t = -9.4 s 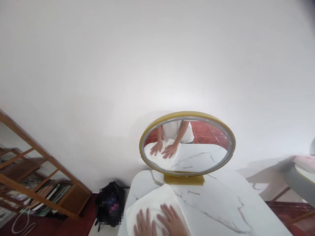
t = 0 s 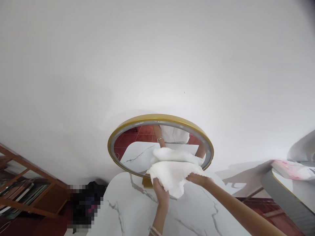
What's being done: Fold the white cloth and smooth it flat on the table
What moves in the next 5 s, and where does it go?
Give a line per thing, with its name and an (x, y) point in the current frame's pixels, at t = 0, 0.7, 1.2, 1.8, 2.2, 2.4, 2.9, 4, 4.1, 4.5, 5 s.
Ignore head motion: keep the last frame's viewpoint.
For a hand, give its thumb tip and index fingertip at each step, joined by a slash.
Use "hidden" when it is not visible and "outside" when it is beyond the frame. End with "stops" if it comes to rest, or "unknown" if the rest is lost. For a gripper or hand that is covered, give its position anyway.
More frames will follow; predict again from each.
white cloth: (173, 175) (196, 170) (198, 201) outside outside outside outside (241, 233) outside outside (212, 234)
left hand: (166, 179)/(162, 174) (186, 171)/(183, 164) (187, 214)/(190, 206) (178, 220)/(180, 218) (174, 229)/(181, 234) (174, 228)/(180, 231) (184, 216)/(190, 222) (174, 222)/(172, 221) outside (181, 191)/(179, 191) (189, 204)/(188, 192)

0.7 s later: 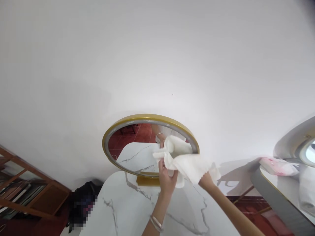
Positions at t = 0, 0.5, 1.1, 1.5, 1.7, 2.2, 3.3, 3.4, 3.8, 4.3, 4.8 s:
white cloth: (186, 167) (187, 195) outside outside outside outside (214, 216) (219, 233) outside (200, 227) (196, 214)
left hand: (175, 167)/(172, 161) (177, 208)/(179, 201) (163, 209)/(166, 207) (160, 218)/(166, 221) (160, 217)/(165, 219) (170, 207)/(176, 212) (157, 208)/(156, 208) (155, 224)/(153, 222) (169, 184)/(167, 185) (180, 200)/(180, 189) (179, 182)/(176, 175)
right hand: (192, 171)/(187, 168) (199, 201)/(199, 186) (228, 213)/(222, 208) outside outside outside (291, 234)/(279, 225) outside (247, 190)/(244, 182) (207, 208)/(204, 197) (186, 184)/(182, 176)

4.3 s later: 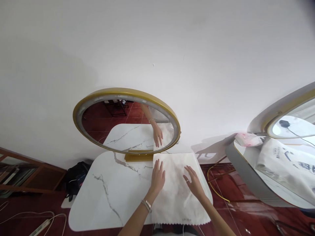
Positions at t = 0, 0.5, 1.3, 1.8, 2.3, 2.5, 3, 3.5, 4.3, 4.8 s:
white cloth: (177, 188) (175, 180) (180, 178) (180, 168) (180, 181) (181, 187) (181, 185) (177, 185) (145, 192) (133, 193)
left hand: (163, 171)/(163, 162) (163, 158)/(161, 152) (174, 162)/(175, 154) unknown
right hand: (184, 175)/(183, 167) (169, 158)/(166, 152) (185, 171)/(185, 160) (184, 159)/(184, 151) (185, 187)/(185, 173) (186, 198)/(187, 183) (185, 196)/(186, 181) (162, 224)/(153, 210) (153, 172)/(154, 163) (140, 172)/(138, 163)

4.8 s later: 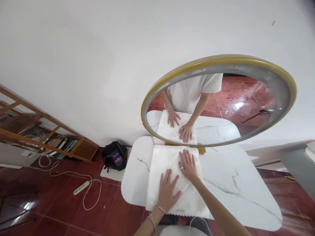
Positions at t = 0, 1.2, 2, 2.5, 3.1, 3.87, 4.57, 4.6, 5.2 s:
white cloth: (177, 180) (149, 167) (149, 169) (143, 182) (194, 181) (201, 188) (214, 210) (214, 210) (220, 210)
left hand: (180, 192)/(179, 177) (145, 149)/(144, 142) (146, 166)/(145, 157) (136, 181)/(135, 170) (183, 179)/(178, 168) (190, 167)/(190, 162) (204, 182)/(209, 185) (204, 182)/(209, 185) (183, 175)/(182, 180)
right hand: (181, 161)/(181, 152) (150, 151)/(150, 144) (151, 170)/(149, 159) (144, 187)/(140, 175) (196, 194)/(199, 175) (207, 178)/(203, 165) (225, 188)/(212, 181) (227, 189)/(213, 181) (262, 199)/(264, 203)

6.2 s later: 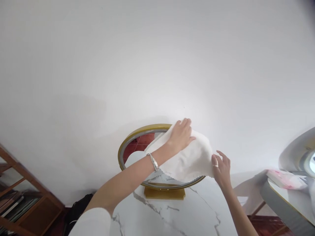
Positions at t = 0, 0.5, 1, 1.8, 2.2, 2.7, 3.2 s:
white cloth: (186, 156) (189, 156) (152, 148) (146, 173) (140, 152) (151, 185) (150, 180)
left hand: (196, 138)/(188, 130) (194, 137)/(196, 137) (131, 140)/(132, 132) (140, 175)/(132, 169) (136, 150)/(130, 143) (148, 186)/(143, 180) (147, 181)/(140, 174)
right hand: (212, 158)/(209, 155) (208, 154)/(208, 151) (154, 135)/(149, 127) (147, 170)/(139, 167) (145, 148)/(136, 140) (152, 184)/(144, 180) (158, 168)/(149, 168)

